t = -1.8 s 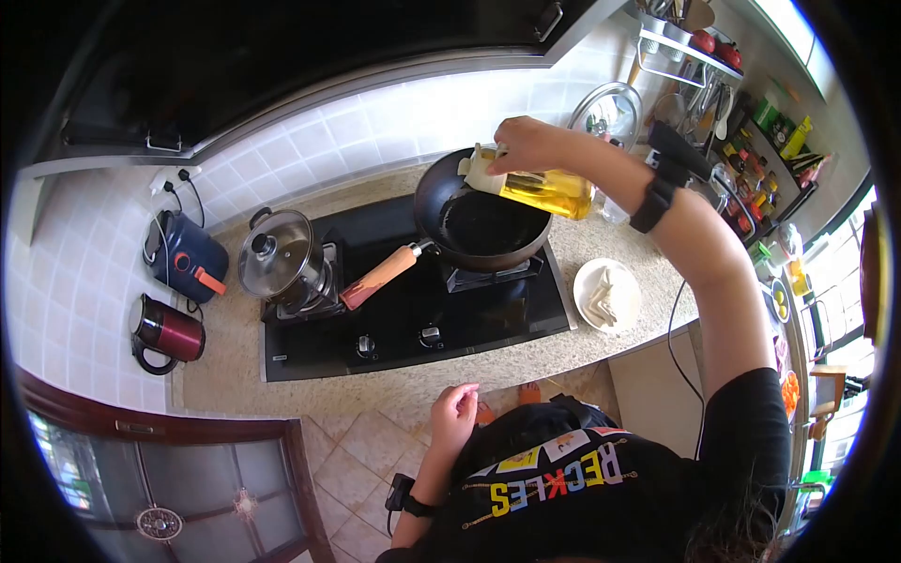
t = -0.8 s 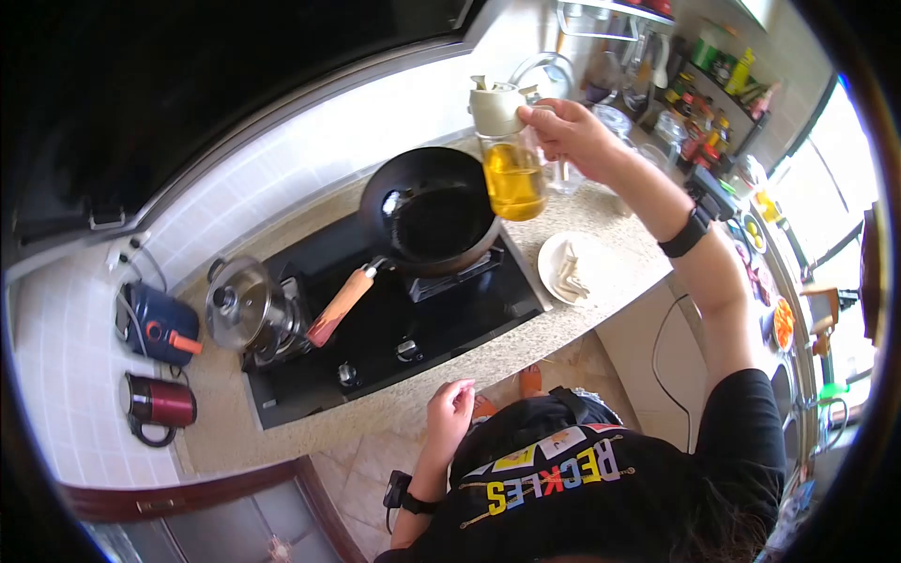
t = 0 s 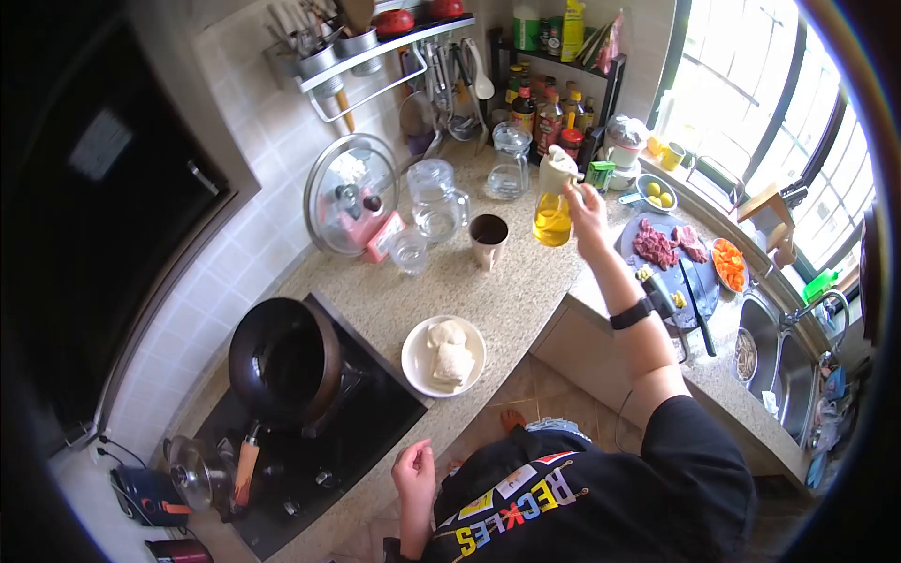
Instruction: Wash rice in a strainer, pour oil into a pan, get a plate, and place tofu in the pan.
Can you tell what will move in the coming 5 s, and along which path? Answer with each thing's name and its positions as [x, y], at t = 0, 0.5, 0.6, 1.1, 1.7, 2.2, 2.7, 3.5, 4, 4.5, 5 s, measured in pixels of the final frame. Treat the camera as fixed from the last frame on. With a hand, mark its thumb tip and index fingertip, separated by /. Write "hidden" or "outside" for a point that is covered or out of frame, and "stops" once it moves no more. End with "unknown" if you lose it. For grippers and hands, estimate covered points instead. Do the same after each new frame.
black pan with wooden handle: [284, 362] [284, 362] [284, 362] [284, 362] [284, 362] [287, 358] [277, 365] [238, 361] [284, 391] [252, 359] [300, 390]
left hand: [426, 446]/[427, 439] [466, 417]/[465, 410] [467, 415]/[465, 409] [473, 395]/[470, 387] [400, 453]/[391, 444] [231, 479]/[232, 478] [279, 498]/[276, 482] [270, 503]/[269, 498] [310, 535]/[302, 515] [279, 501]/[277, 492] [316, 544]/[306, 524]
right hand: [565, 183]/[565, 189] [559, 189]/[561, 189] [558, 187]/[559, 188] [560, 202]/[577, 195] [506, 342]/[502, 330] [308, 502]/[301, 488] [254, 478]/[262, 482] [240, 490]/[256, 488] [279, 524]/[282, 520] [251, 489]/[263, 484] [286, 529]/[288, 523]

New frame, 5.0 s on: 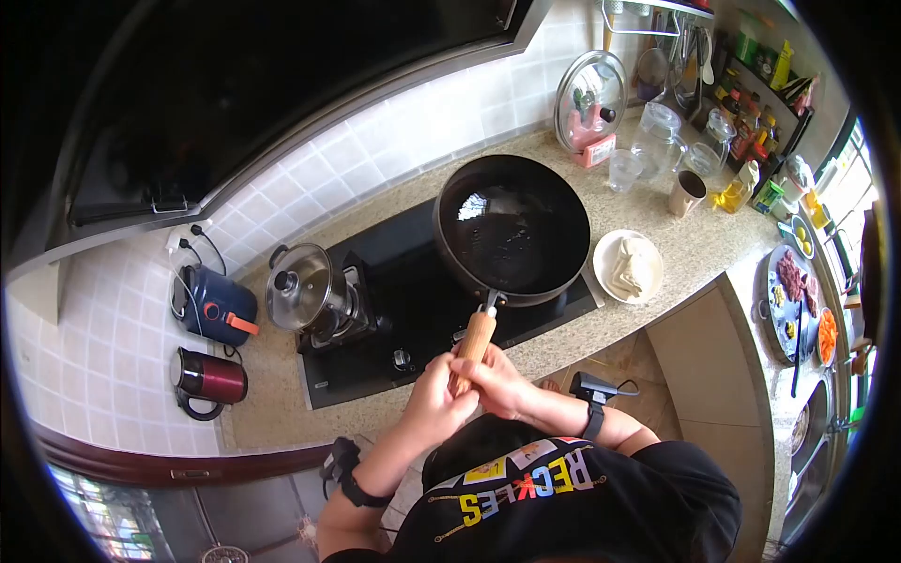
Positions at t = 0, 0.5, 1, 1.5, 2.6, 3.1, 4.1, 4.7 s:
black pan with wooden handle: [511, 229] [461, 166] [513, 234] [487, 216] [487, 202] stops
dish rack drawer with beige front: hidden hidden hidden hidden hidden hidden [519, 396] [503, 429]
left hand: [471, 390]/[467, 364] [455, 303]/[455, 293] [473, 379]/[470, 358] [463, 356]/[461, 336] [434, 324]/[437, 313] [417, 331]/[430, 331] [492, 417]/[471, 395] [496, 444]/[481, 422]
right hand: [457, 357]/[453, 354] [427, 278]/[433, 284] [457, 345]/[447, 354] [441, 326]/[442, 332] [481, 366]/[482, 365] [528, 385]/[531, 390] [618, 470]/[620, 460] [612, 474]/[612, 464]

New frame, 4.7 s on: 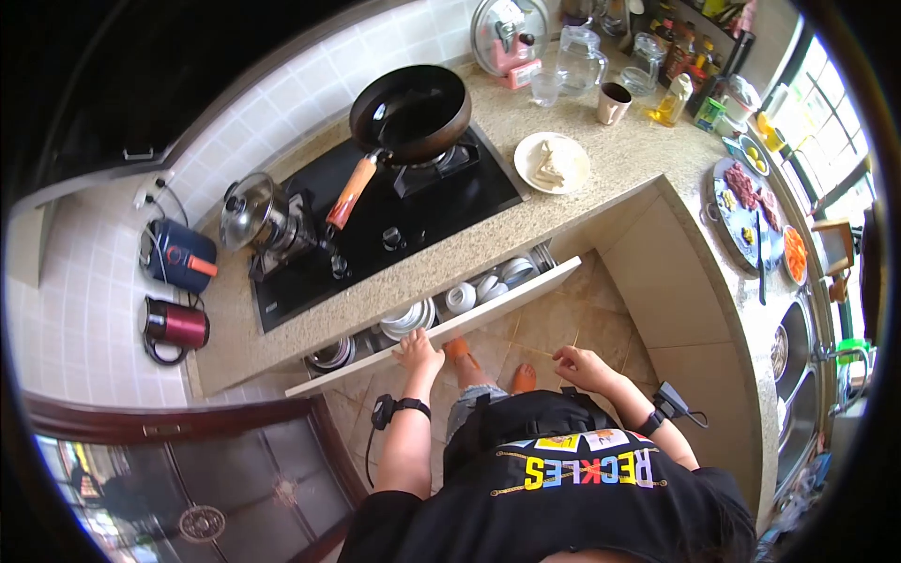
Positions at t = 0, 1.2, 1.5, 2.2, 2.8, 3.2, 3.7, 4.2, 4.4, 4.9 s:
white plate with blue pattern: hidden [427, 323] [430, 320] [441, 347] [472, 309] [595, 226] [625, 159] [620, 154] stops
left hand: [438, 349]/[421, 326] [411, 417]/[405, 409] [415, 420]/[411, 414] [415, 407]/[414, 400] [409, 376]/[409, 368] [448, 347]/[452, 338] [550, 256]/[548, 250] [575, 230]/[572, 227] [575, 220]/[573, 216] [559, 223]/[556, 217]
right hand: [559, 367]/[559, 358] [418, 343]/[439, 317] [429, 339]/[442, 323] [463, 349]/[477, 346] [513, 334]/[506, 329] [620, 260]/[614, 259] [645, 180]/[640, 180] [644, 174]/[638, 172] [641, 169]/[635, 172] [643, 161]/[640, 167]

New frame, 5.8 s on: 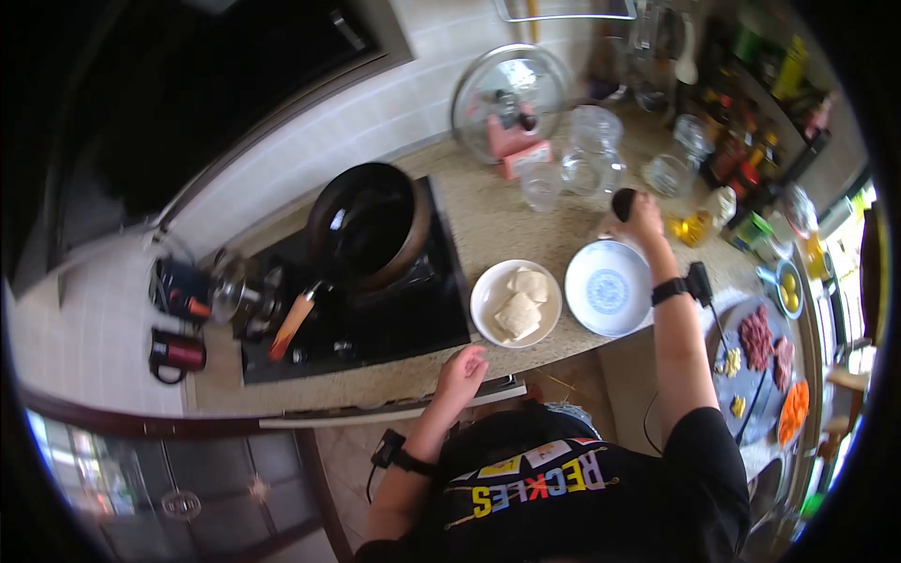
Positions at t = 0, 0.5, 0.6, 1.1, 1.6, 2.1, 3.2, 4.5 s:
black pan with wooden handle: [369, 227] [369, 227] [369, 227] [369, 227] [369, 227] [369, 227] [349, 229] [331, 223]
beige mug with dark interior: [622, 210] [644, 212] stops
left hand: [485, 360]/[483, 349] [486, 350]/[462, 325] [488, 352]/[463, 326] [494, 352]/[479, 331] [486, 367]/[481, 349] [404, 367]/[405, 357] [297, 345]/[302, 339] [304, 372]/[310, 343]
right hand: [615, 227]/[641, 187] [642, 223]/[665, 183] [642, 228]/[664, 184] [579, 311]/[581, 292] [543, 349]/[542, 337] [494, 356]/[495, 349] [293, 353]/[304, 341] [281, 355]/[292, 344]

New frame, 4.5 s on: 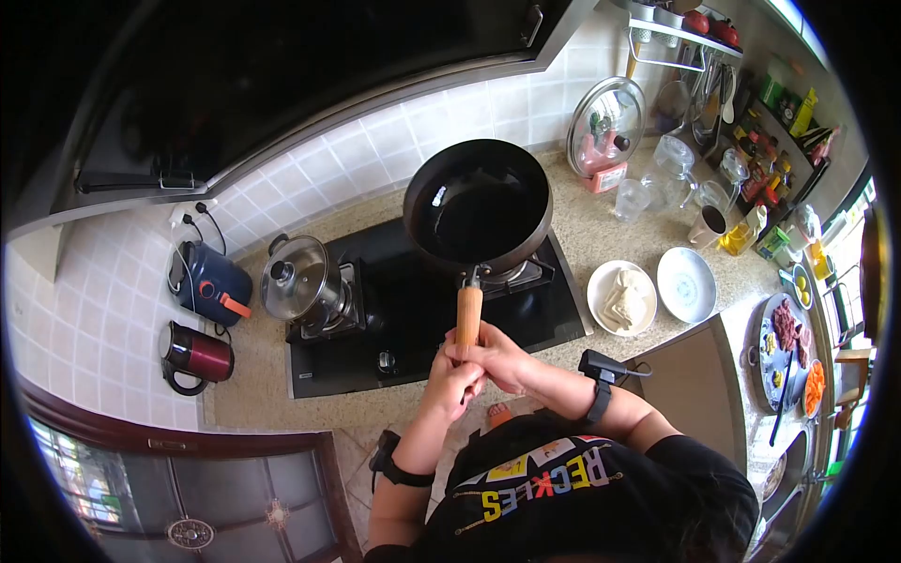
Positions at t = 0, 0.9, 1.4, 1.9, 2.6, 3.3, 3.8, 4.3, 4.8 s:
black pan with wooden handle: [477, 205] [465, 197] [520, 234] [471, 187] [473, 223] [490, 246] [531, 219] [482, 206] [501, 244]
left hand: [478, 362]/[476, 329] [478, 379]/[473, 346] [510, 400]/[510, 363] [492, 347]/[491, 319] [484, 402]/[480, 362] [483, 427]/[480, 383] [511, 388]/[514, 348] [482, 352]/[481, 321] [488, 400]/[492, 364]
right hand: [452, 342]/[449, 332] [447, 364]/[446, 343] [487, 377]/[480, 364] [462, 328]/[458, 317] [455, 381]/[449, 364] [456, 411]/[451, 392] [486, 364]/[484, 355] [456, 329]/[452, 327] [464, 373]/[455, 372]

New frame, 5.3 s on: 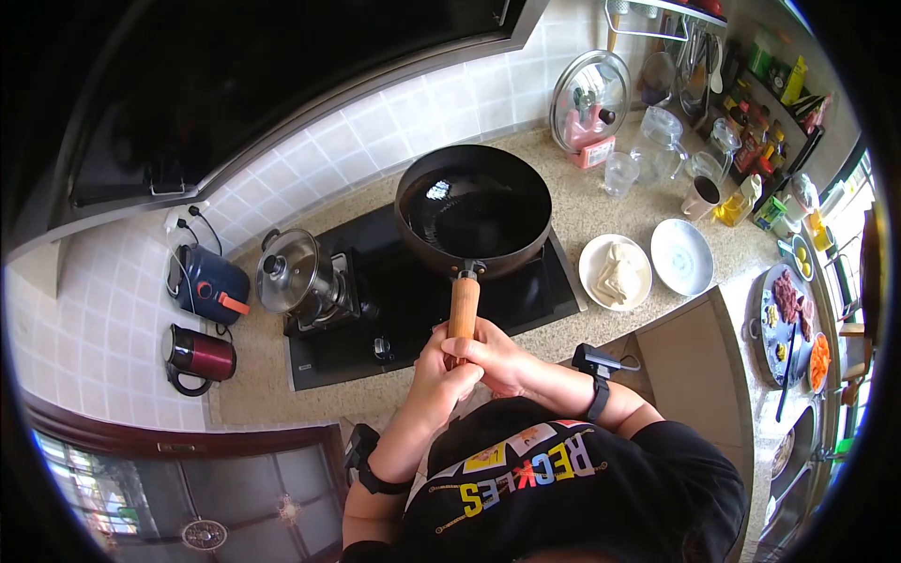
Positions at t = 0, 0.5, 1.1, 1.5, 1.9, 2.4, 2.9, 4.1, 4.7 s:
black pan with wooden handle: [473, 211] [493, 203] [479, 200] stops
white tofu slice: hidden hidden hidden hidden hidden hidden hidden [629, 272] [597, 212]
left hand: [476, 363]/[472, 324] [469, 344]/[474, 310] [438, 340]/[444, 314] [429, 330]/[438, 311] [419, 366]/[437, 375] [483, 415]/[488, 406] [538, 370]/[534, 357] [539, 343]/[538, 334] [387, 342]/[412, 325]
right hand: [446, 339]/[438, 339] [448, 318]/[449, 317] [422, 316]/[426, 310] [471, 337]/[476, 338] [580, 395]/[577, 404] [586, 406]/[585, 409] [639, 340]/[636, 337] [630, 275]/[641, 269] [600, 212]/[612, 202]

